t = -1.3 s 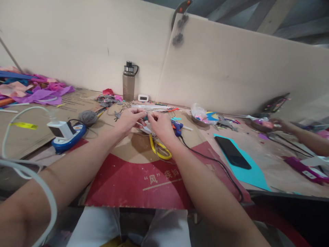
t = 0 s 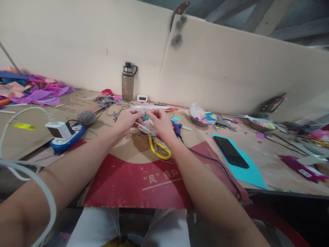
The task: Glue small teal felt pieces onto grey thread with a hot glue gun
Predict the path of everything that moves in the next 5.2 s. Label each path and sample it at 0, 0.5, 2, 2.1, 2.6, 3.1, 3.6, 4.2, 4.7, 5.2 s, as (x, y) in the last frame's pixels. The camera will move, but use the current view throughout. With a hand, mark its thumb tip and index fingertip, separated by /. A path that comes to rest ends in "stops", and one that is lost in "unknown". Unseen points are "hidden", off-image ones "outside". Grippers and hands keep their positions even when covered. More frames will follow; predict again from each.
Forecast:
left hand: (147, 113)/(146, 116) (145, 108)/(147, 115) (149, 117)/(150, 117) (149, 117)/(148, 117) (150, 117)/(151, 118) (152, 119)/(152, 119) (151, 118)/(151, 118) (149, 118)/(148, 116) (148, 116)/(144, 117) (148, 115)/(146, 116)

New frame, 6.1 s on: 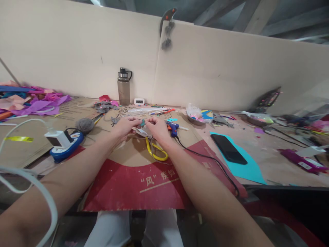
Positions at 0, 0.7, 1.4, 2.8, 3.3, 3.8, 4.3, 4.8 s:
small teal piece wrapped with grey thread: (142, 123) (114, 104) (102, 101) (130, 112) (133, 112) stops
blue hot glue gun: (173, 128) (173, 128) (173, 128) (167, 110) (155, 113) (153, 115) stops
left hand: (144, 121)/(141, 123) (113, 104)/(112, 103) (103, 102)/(99, 101) (131, 110)/(130, 113) (134, 112)/(133, 114) stops
right hand: (146, 122)/(146, 123) (142, 126)/(141, 129) (155, 184)/(153, 186) (165, 118)/(163, 115) (153, 124)/(152, 119) (150, 127)/(149, 122) stops

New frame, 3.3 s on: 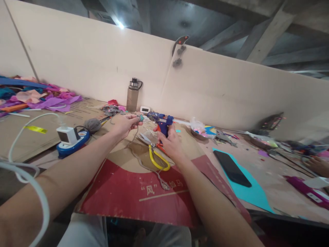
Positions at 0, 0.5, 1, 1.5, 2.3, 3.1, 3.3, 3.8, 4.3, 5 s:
blue hot glue gun: (163, 121) (160, 123) (160, 123) (160, 124) (159, 124) (161, 123) (164, 123) (162, 123) (172, 132) (176, 139)
right hand: (160, 131)/(159, 126) (156, 133)/(155, 129) (156, 133)/(156, 128) (156, 133)/(156, 127) (155, 132)/(155, 126) (156, 133)/(156, 128) (158, 131)/(158, 128) (158, 133)/(158, 129) (170, 133)/(174, 131) (144, 124)/(150, 122)

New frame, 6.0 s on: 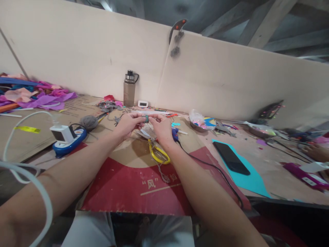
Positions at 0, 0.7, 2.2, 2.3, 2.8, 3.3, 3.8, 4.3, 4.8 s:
small teal piece wrapped with grey thread: (147, 119) (147, 121) (147, 123) (148, 123) (154, 120) (152, 119) (153, 120) (158, 117) (157, 117)
left hand: (148, 118)/(145, 120) (149, 119)/(147, 121) (141, 116)/(140, 117) (133, 112)/(133, 114) (141, 119)/(139, 122) (152, 122)/(148, 129) (147, 126)/(147, 129) (133, 115)/(134, 116) (131, 113)/(128, 116)
right hand: (150, 117)/(148, 117) (150, 120)/(149, 121) (150, 121)/(150, 124) (151, 121)/(151, 125) (157, 119)/(159, 123) (155, 118)/(154, 119) (156, 119)/(154, 120) (161, 117)/(159, 119) (161, 117)/(159, 119)

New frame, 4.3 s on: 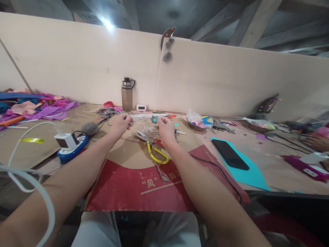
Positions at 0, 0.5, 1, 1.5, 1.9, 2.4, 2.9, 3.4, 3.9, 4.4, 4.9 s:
small teal piece wrapped with grey thread: (155, 119) (154, 120) (152, 121) (152, 120) (152, 121) (152, 121) (152, 121) (152, 121) (147, 124) (144, 125) (145, 124)
left hand: (131, 120)/(133, 121) (129, 118)/(126, 121) (137, 117)/(134, 117) (136, 116)/(133, 117) (136, 117)/(134, 117) (136, 117)/(134, 117) (138, 119)/(135, 118) (136, 119)/(135, 118) (146, 126)/(146, 126) (145, 123)/(143, 125) (143, 123)/(143, 123)
right hand: (158, 119)/(157, 121) (158, 119)/(156, 121) (156, 119)/(155, 121) (156, 120)/(154, 121) (156, 120)/(154, 122) (155, 120)/(154, 122) (156, 121)/(154, 122) (155, 121)/(154, 121) (151, 122)/(150, 124) (147, 123)/(146, 125) (148, 123)/(147, 122)

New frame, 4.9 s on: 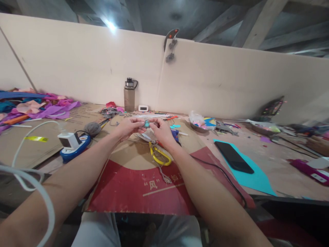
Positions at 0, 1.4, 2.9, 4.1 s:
small teal piece wrapped with grey thread: (147, 124) (148, 130) (147, 131) (135, 119)
left hand: (146, 123)/(145, 123) (139, 119)/(139, 124) (146, 130)/(148, 129) (134, 120)/(132, 120)
right hand: (151, 124)/(149, 123) (150, 127)/(150, 129) (149, 126)/(150, 129) (169, 135)/(173, 137)

